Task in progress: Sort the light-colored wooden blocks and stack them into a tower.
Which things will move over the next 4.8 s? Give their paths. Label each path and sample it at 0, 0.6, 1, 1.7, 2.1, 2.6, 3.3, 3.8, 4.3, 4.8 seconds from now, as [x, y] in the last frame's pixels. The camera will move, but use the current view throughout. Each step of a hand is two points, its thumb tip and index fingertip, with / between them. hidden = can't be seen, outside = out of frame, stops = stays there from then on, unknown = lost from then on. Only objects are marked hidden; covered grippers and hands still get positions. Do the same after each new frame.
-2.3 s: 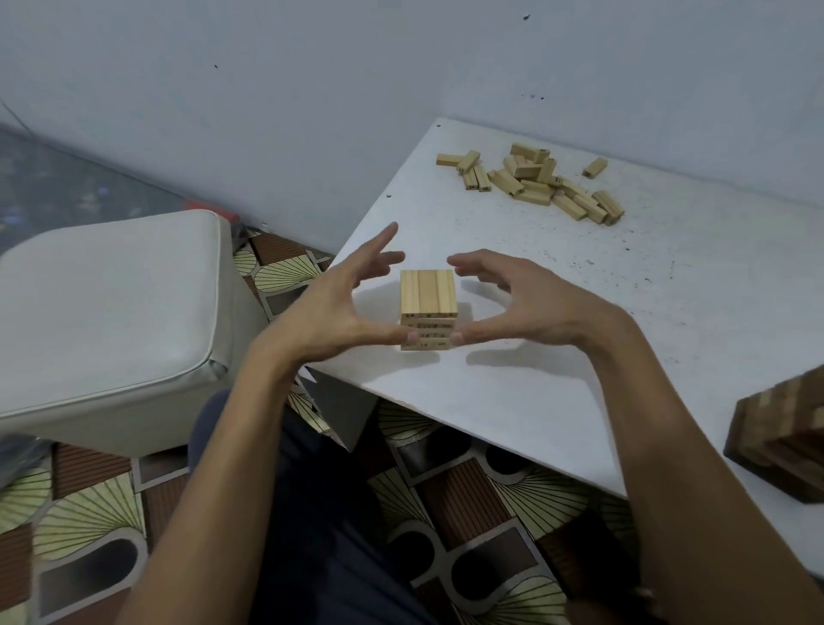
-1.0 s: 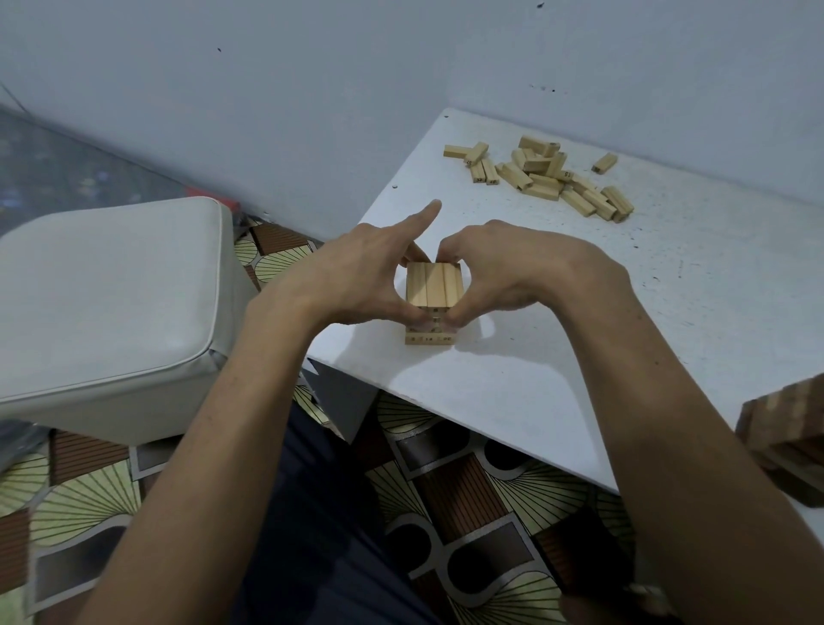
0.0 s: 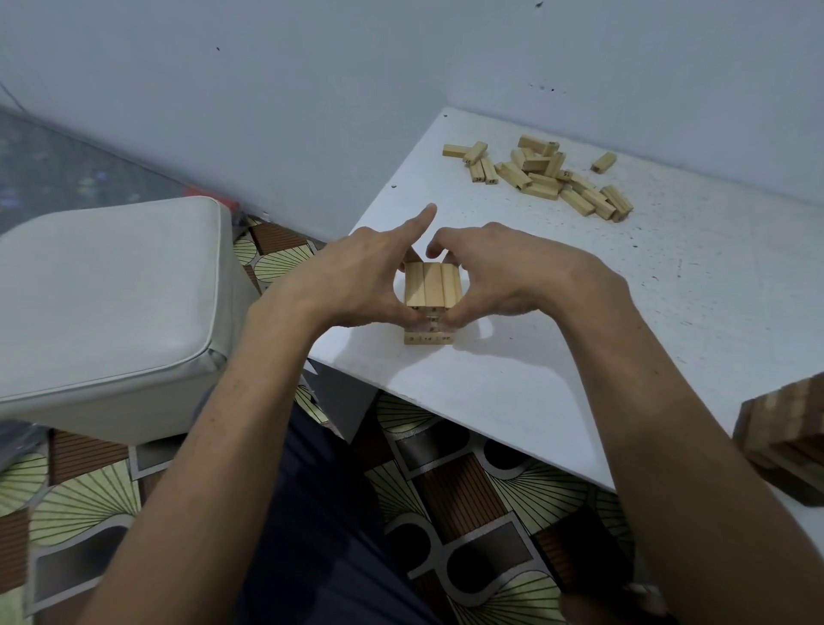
left hand: [432, 321]/[434, 198] [429, 323]/[434, 200] [428, 326]/[435, 204] [393, 275]/[397, 260] [399, 283]/[400, 259] [402, 285]/[401, 256] [400, 287]/[398, 258] [390, 205]/[406, 201] [469, 175]/[482, 162] [492, 176]/[485, 164]
right hand: [437, 323]/[425, 247] [439, 323]/[421, 242] [439, 329]/[416, 234] [480, 276]/[462, 256] [473, 273]/[455, 254] [471, 280]/[457, 257] [469, 277]/[455, 258] [543, 226]/[517, 217] [525, 187]/[524, 171] [527, 188]/[527, 181]

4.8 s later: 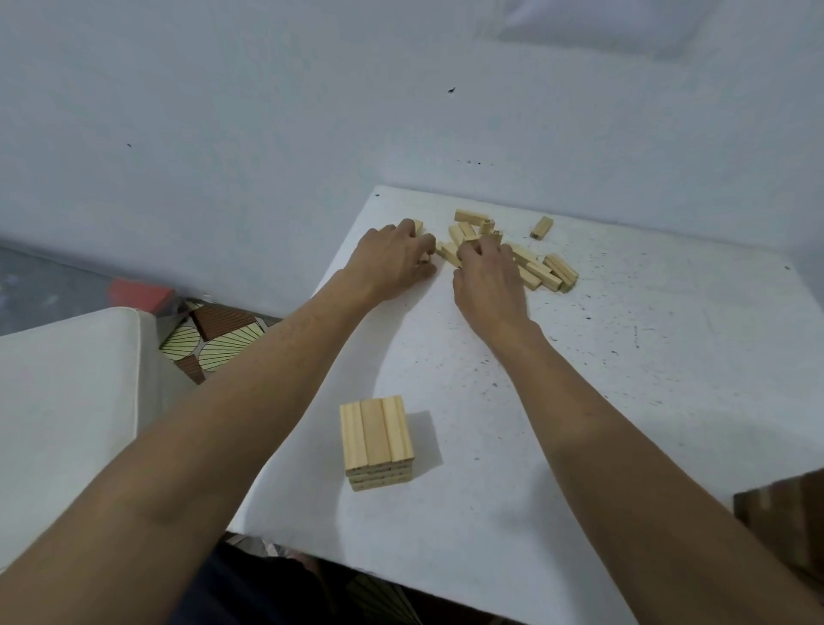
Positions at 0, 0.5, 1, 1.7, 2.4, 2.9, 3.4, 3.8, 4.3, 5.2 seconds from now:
light wooden block: [416, 265] [418, 261] [490, 324] [585, 463] [580, 461] [579, 468] [588, 472] [581, 466] stops
light wooden block: [424, 264] [421, 269] [492, 335] [583, 477] [579, 478] [577, 480] [584, 486] [578, 480] stops
light wooden block: [470, 288] [465, 287] [525, 381] [594, 511] [595, 508] [585, 505] [589, 512] [584, 504] stops
left hand: [431, 261]/[423, 248] [418, 283]/[417, 256] [477, 348]/[503, 314] [570, 487]/[586, 449] [576, 484]/[581, 451] [570, 503]/[574, 451] [576, 508]/[540, 428] [571, 518]/[536, 431] [560, 497]/[532, 433] [566, 506]/[556, 435]
right hand: [469, 270]/[468, 261] [484, 292]/[477, 283] [549, 385]/[537, 376] [621, 514]/[613, 508] [615, 515]/[606, 487] [593, 513]/[600, 464] [608, 545]/[618, 450] [595, 513]/[619, 447] [596, 509]/[617, 446] [594, 510]/[602, 427]

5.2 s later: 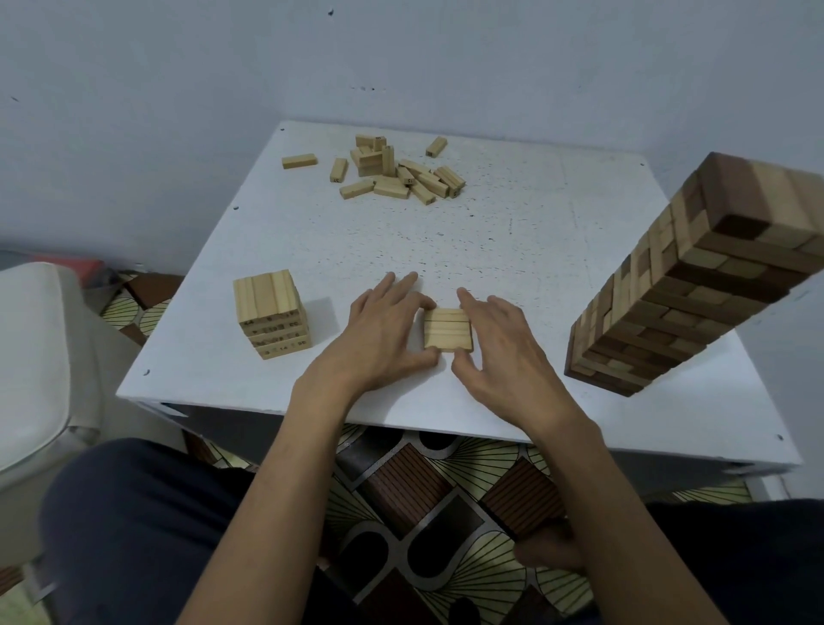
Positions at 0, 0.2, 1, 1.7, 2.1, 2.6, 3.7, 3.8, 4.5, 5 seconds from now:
light wooden block: [447, 316] [449, 312] [265, 260] [255, 273] stops
light wooden block: [448, 327] [449, 325] [268, 275] [257, 286] stops
light wooden block: [448, 341] [449, 339] [268, 291] [259, 301] stops
left hand: [439, 349]/[434, 300] [442, 346]/[436, 292] [254, 311]/[254, 252] [240, 320]/[244, 267] [268, 330]/[254, 264] [268, 325]/[254, 272] [225, 298]/[223, 266] [236, 304]/[222, 268] [229, 304]/[225, 272] [229, 309]/[228, 278]
right hand: [458, 345]/[464, 283] [456, 346]/[464, 274] [284, 302]/[274, 200] [278, 309]/[260, 219] [284, 315]/[260, 217] [285, 314]/[258, 226] [282, 295]/[285, 256] [282, 294]/[285, 255] [281, 297]/[286, 258] [283, 299]/[287, 263]

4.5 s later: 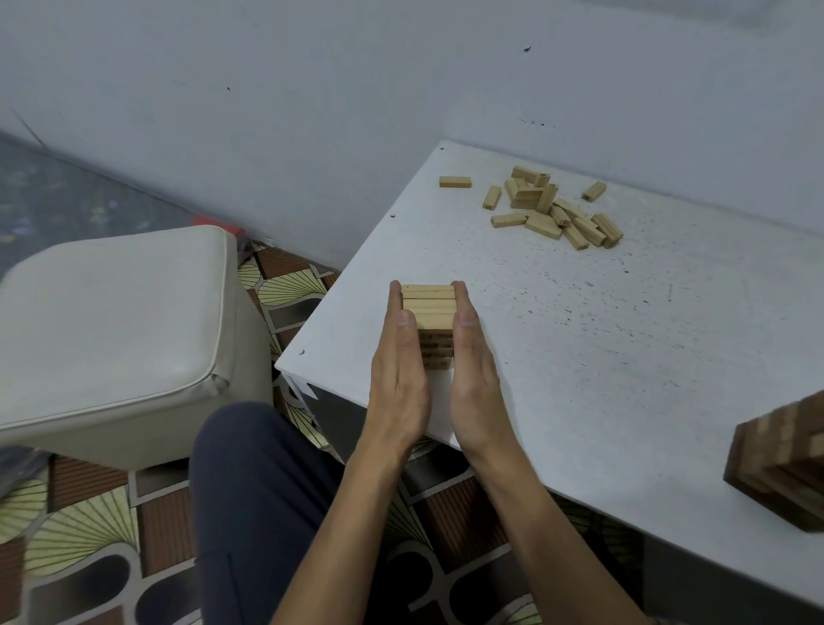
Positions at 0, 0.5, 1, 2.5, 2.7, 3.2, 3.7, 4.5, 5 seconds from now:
light wooden block: [543, 229] [543, 229] [543, 229] [553, 225] [559, 238] [571, 309] [577, 365] [580, 388] [581, 389]
light wooden block: [575, 237] [575, 237] [575, 237] [576, 236] [580, 248] [597, 316] [601, 369] [578, 374] [579, 373]
light wooden block: [590, 231] [590, 231] [590, 231] hidden hidden [612, 304] [609, 358] [585, 364] [583, 360]
left hand: [406, 316]/[396, 281] [402, 320]/[395, 286] [370, 305]/[365, 272] [564, 245]/[555, 229] [559, 252]/[555, 241] [555, 315]/[568, 305] [558, 381]/[571, 367] [574, 392]/[576, 350] [571, 386]/[562, 340]
right hand: [459, 323]/[456, 281] [459, 325]/[454, 286] [502, 308]/[489, 279] [590, 244]/[587, 247] [599, 259]/[593, 256] [618, 334]/[613, 328] [625, 388]/[618, 382] [613, 380]/[591, 374] [597, 394]/[597, 354]

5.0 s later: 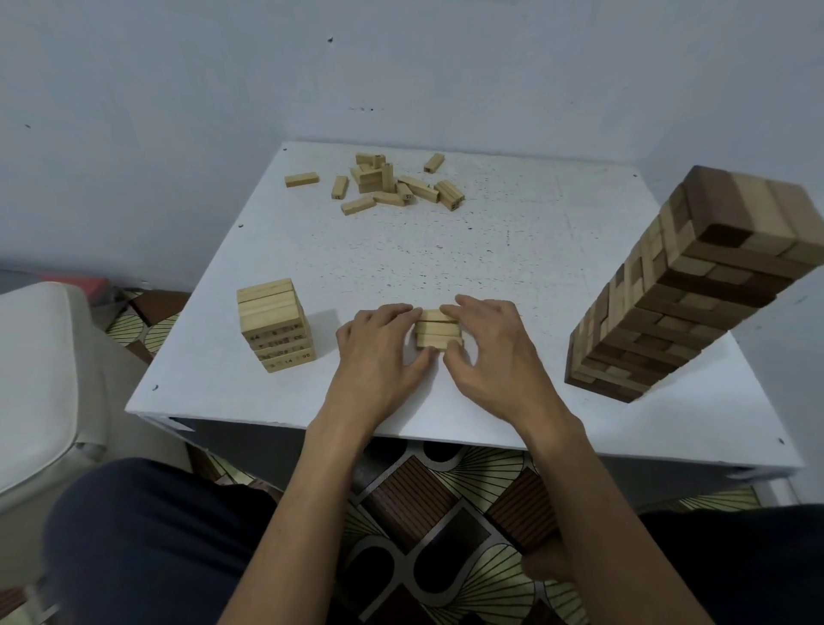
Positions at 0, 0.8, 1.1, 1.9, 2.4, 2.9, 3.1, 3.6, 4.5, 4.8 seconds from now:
light wooden block: [438, 341] [426, 345] [425, 345] [426, 350] [406, 336] [249, 292] [241, 294] [244, 297] stops
light wooden block: [438, 329] [440, 345] [441, 344] [441, 349] [424, 335] [264, 288] [254, 289] [258, 293] stops
light wooden block: [436, 316] [454, 344] [456, 344] [456, 349] [443, 334] [283, 284] [273, 285] [276, 288] stops
left hand: [430, 341]/[416, 303] [432, 359]/[429, 309] [438, 360]/[437, 304] [439, 370]/[436, 297] [430, 356]/[410, 245] [268, 316]/[206, 198] [258, 313]/[199, 207] [261, 317]/[209, 217] [258, 325]/[212, 224] [262, 325]/[219, 225]
right hand: [451, 341]/[446, 306] [457, 351]/[451, 332] [451, 363]/[445, 328] [443, 371]/[445, 312] [432, 363]/[431, 281] [279, 313]/[260, 231] [271, 310]/[252, 235] [273, 314]/[256, 245] [278, 324]/[255, 252] [276, 323]/[254, 252]

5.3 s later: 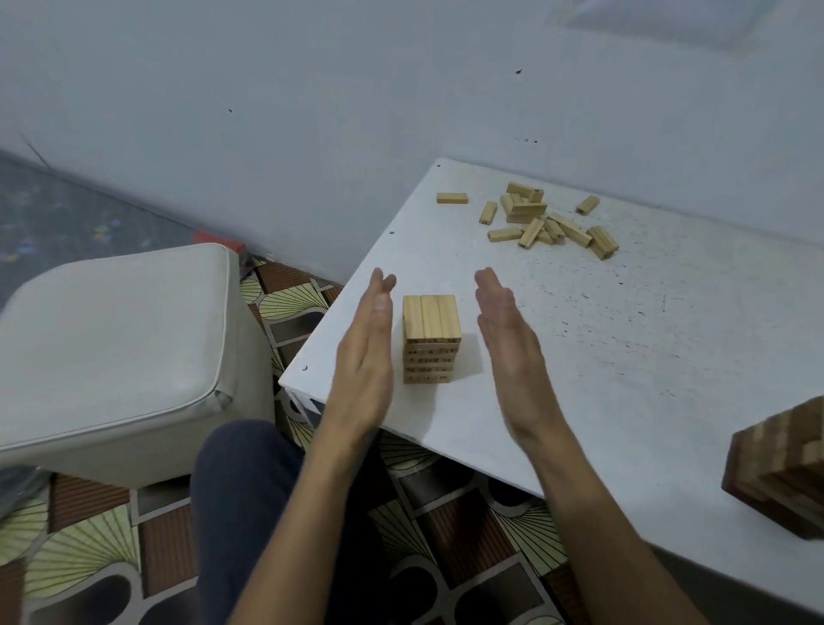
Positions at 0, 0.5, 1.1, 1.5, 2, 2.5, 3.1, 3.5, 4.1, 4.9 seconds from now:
left hand: [388, 295]/[384, 266] [405, 322]/[400, 285] [407, 327]/[396, 290] [390, 321]/[401, 298] [394, 321]/[403, 303] [392, 319]/[394, 287] [403, 323]/[399, 286] [406, 322]/[396, 286] [385, 319]/[403, 302] [392, 320]/[401, 304]
right hand: [495, 294]/[479, 265] [470, 321]/[455, 284] [466, 321]/[456, 286] [474, 325]/[449, 304] [464, 325]/[436, 308] [480, 319]/[463, 285] [471, 318]/[454, 281] [469, 319]/[455, 281] [471, 317]/[434, 306] [462, 321]/[432, 310]

